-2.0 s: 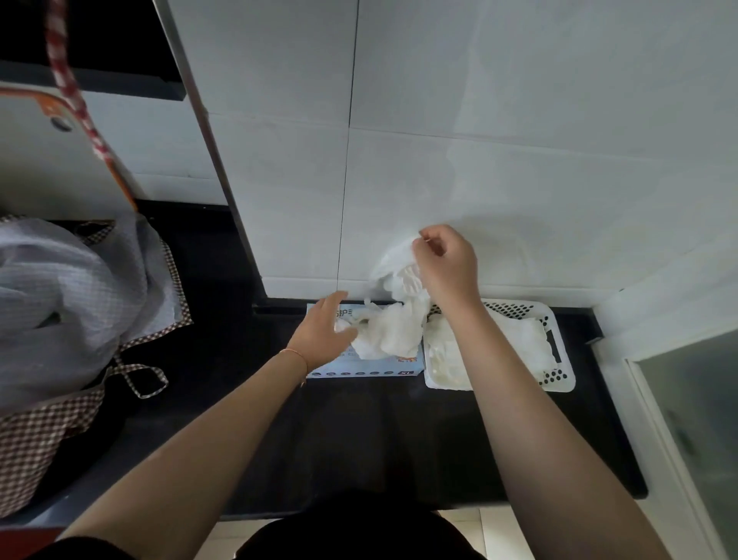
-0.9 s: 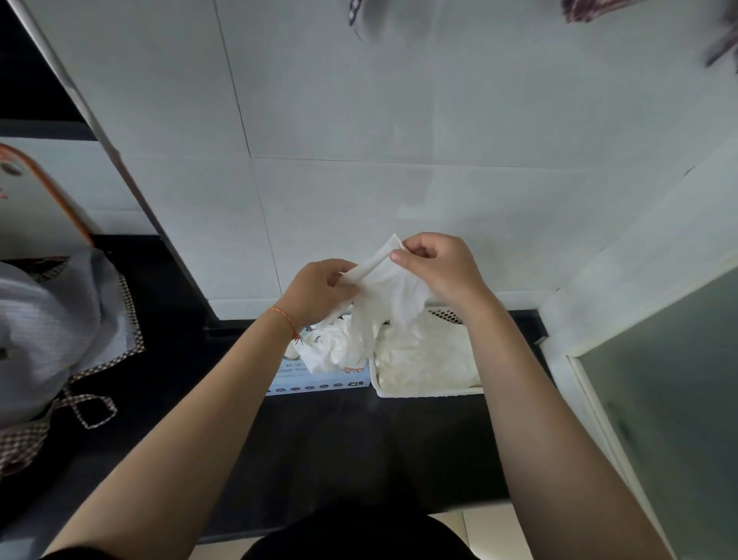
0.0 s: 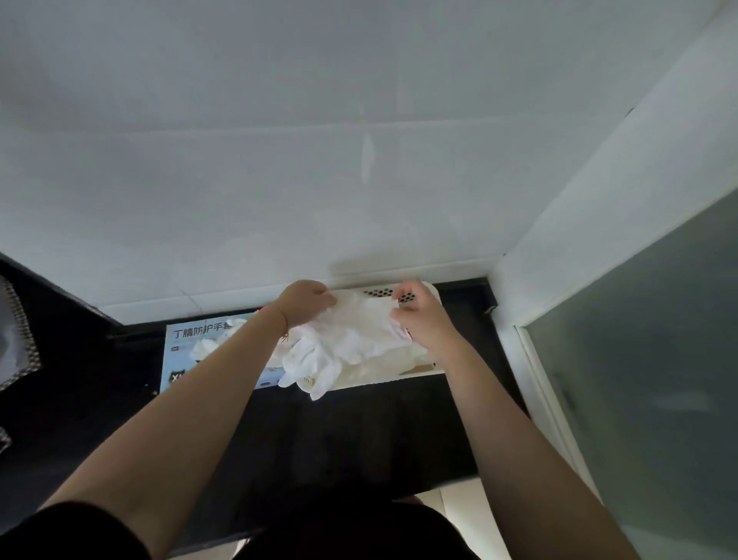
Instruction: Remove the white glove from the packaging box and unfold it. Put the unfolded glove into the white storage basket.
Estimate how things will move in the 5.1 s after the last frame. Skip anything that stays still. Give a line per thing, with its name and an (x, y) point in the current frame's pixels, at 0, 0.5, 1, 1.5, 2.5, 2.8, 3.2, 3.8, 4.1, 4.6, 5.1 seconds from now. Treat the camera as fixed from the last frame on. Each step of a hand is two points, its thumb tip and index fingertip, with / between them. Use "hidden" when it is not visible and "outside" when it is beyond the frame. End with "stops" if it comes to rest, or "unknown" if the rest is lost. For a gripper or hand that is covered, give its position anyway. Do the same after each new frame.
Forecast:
white disposable glove: (344, 337) (396, 336) (382, 335) (338, 356) (338, 356) (338, 356) (338, 356) (338, 356) hidden hidden hidden
white disposable glove: hidden hidden hidden (248, 337) (175, 280) (224, 293) (251, 291) (322, 304) (353, 333) (382, 329) (395, 328)
left hand: (330, 299)/(324, 312) (378, 316)/(377, 300) (369, 368)/(365, 312) (254, 327)/(247, 331) (181, 229)/(188, 240) (219, 277)/(206, 265) (294, 271)/(286, 270) (311, 287)/(308, 298) (342, 305)/(333, 306) (340, 296)/(339, 284) (379, 361)/(370, 311)
right hand: (401, 316)/(394, 300) (425, 321)/(414, 309) (429, 323)/(418, 308) (309, 322)/(302, 330) (235, 281)/(250, 278) (284, 253)/(283, 262) (300, 237)/(317, 260) (382, 283)/(374, 286) (409, 323)/(399, 320) (435, 308)/(435, 300) (433, 316)/(424, 300)

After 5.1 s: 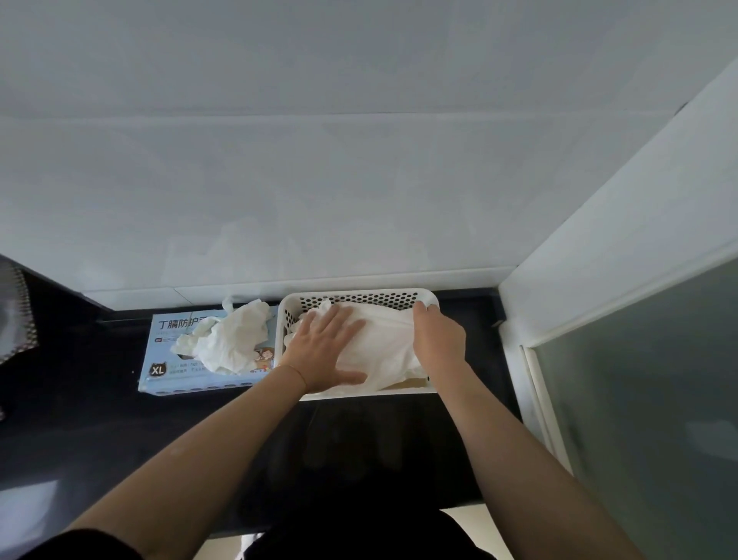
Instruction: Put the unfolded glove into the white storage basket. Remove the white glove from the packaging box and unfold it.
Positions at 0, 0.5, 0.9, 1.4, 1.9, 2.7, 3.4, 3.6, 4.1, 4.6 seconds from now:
white disposable glove: (378, 343) (331, 358) (331, 358) (331, 358) (331, 358) (331, 358) (331, 358) (331, 358) hidden hidden
white disposable glove: hidden hidden (208, 329) (147, 310) (147, 316) (208, 326) (252, 319) (291, 346) (359, 346) (377, 344)
left hand: (364, 373)/(361, 316) (346, 342)/(344, 314) (204, 310)/(200, 324) (161, 261)/(155, 269) (135, 264)/(145, 272) (236, 290)/(231, 282) (259, 311)/(257, 315) (287, 314)/(269, 322) (334, 299)/(334, 285) (371, 348)/(368, 310)
right hand: (429, 327)/(422, 309) (388, 308)/(387, 306) (281, 316)/(273, 327) (237, 291)/(235, 299) (194, 305)/(210, 303) (236, 251)/(223, 260) (330, 250)/(327, 250) (351, 302)/(358, 286) (422, 331)/(420, 323) (427, 329)/(411, 327)

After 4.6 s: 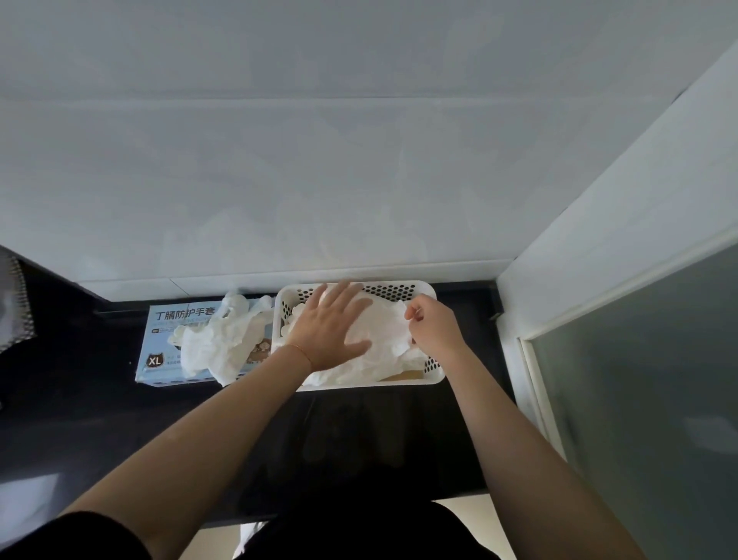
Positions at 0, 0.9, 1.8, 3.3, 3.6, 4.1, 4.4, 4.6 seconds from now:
white disposable glove: (375, 335) (330, 353) (330, 353) (330, 353) (330, 353) (330, 353) hidden hidden
white disposable glove: hidden hidden (199, 284) (259, 291) (288, 280) (321, 323) (354, 336) (361, 337)
left hand: (368, 339)/(366, 302) (293, 311)/(281, 304) (142, 257)/(150, 268) (212, 288)/(186, 284) (246, 318)/(248, 320) (293, 303)/(283, 309) (341, 299)/(333, 295) (346, 292)/(338, 286)
right hand: (425, 321)/(408, 319) (367, 302)/(367, 294) (153, 298)/(182, 298) (228, 247)/(236, 257) (259, 245)/(265, 254) (357, 313)/(356, 302) (407, 319)/(404, 305) (428, 318)/(422, 308)

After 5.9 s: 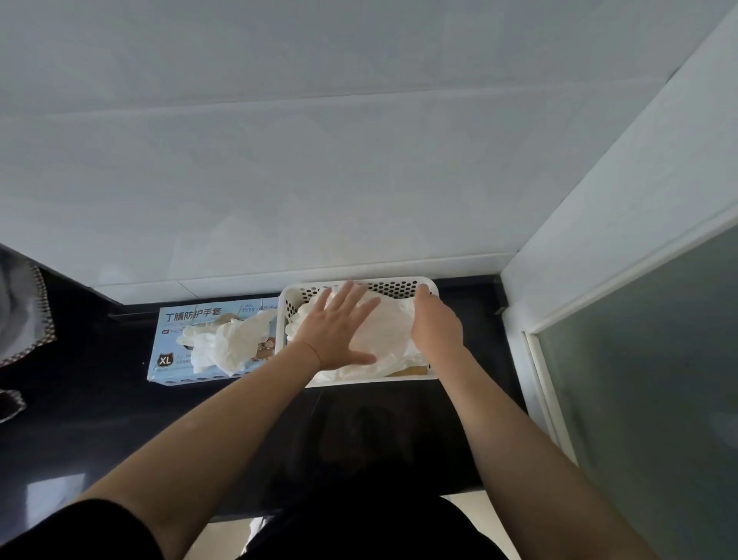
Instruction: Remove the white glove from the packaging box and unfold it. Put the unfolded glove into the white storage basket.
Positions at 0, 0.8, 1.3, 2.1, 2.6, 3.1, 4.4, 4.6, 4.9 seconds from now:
white disposable glove: (381, 331) (332, 353) (332, 353) (332, 353) (332, 353) (332, 353) hidden hidden hidden
white disposable glove: hidden hidden (165, 337) (105, 313) (155, 314) (252, 313) (371, 330) (365, 331) (306, 341)
left hand: (375, 355)/(374, 296) (263, 331)/(240, 324) (200, 314)/(199, 323) (176, 282)/(174, 285) (254, 295)/(249, 298) (277, 275)/(267, 291) (363, 364)/(361, 304) (360, 366)/(356, 304) (297, 310)/(294, 305)
right hand: (424, 314)/(422, 291) (306, 312)/(306, 320) (248, 317)/(247, 327) (207, 257)/(207, 255) (259, 226)/(252, 239) (350, 249)/(346, 257) (425, 318)/(418, 297) (419, 317)/(416, 298) (350, 300)/(349, 302)

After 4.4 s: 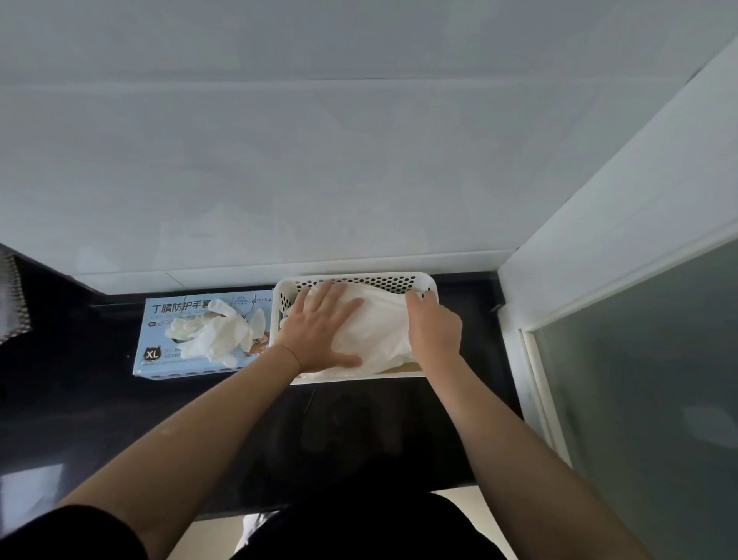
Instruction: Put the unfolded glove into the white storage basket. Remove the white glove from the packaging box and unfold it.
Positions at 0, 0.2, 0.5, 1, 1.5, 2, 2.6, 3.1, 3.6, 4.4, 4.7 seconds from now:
white disposable glove: (371, 327) (365, 328) (305, 339) (305, 339) (305, 339) (305, 339) (305, 339) (305, 339) (305, 339) hidden hidden
white disposable glove: hidden hidden hidden outside hidden hidden hidden hidden outside (299, 326) (351, 324)
left hand: (359, 359)/(358, 298) (356, 362)/(353, 299) (293, 305)/(290, 298) (145, 284)/(159, 295) (95, 234)/(110, 258) (126, 275)/(134, 273) (144, 287)/(153, 252) (170, 302)/(153, 313) (169, 289)/(172, 299) (329, 278)/(328, 267) (376, 350)/(372, 302)
right hand: (423, 314)/(416, 293) (418, 313)/(414, 294) (348, 294)/(347, 297) (232, 309)/(234, 317) (150, 280)/(167, 230) (105, 284)/(153, 286) (177, 291)/(162, 293) (188, 248)/(185, 267) (257, 238)/(259, 255) (414, 311)/(406, 312) (407, 295)/(405, 305)

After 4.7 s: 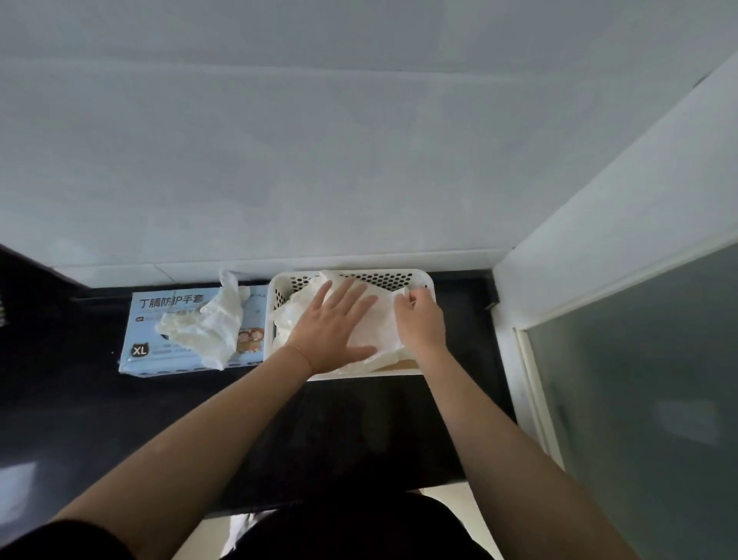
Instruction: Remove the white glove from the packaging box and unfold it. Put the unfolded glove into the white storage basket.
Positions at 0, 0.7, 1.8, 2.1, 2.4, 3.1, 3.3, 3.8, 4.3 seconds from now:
white disposable glove: (367, 323) (378, 334) (41, 408) stops
white disposable glove: (208, 327) (208, 327) (232, 315) (214, 309) (218, 284) (241, 256) (231, 283) (245, 312) (324, 276)
left hand: (374, 347)/(369, 299) (352, 359)/(350, 293) (218, 354)/(214, 341) (195, 283)/(173, 313) (174, 224)/(161, 265) (192, 275)/(194, 273) (178, 262)/(201, 206) (250, 300)/(238, 293) (285, 286)/(288, 289)
right hand: (405, 293)/(402, 302) (412, 313)/(410, 296) (245, 302)/(241, 309) (223, 288)/(228, 292) (180, 263)/(209, 271) (244, 233)/(247, 244) (213, 242)/(220, 264) (230, 261)/(249, 274) (364, 235)/(366, 255)

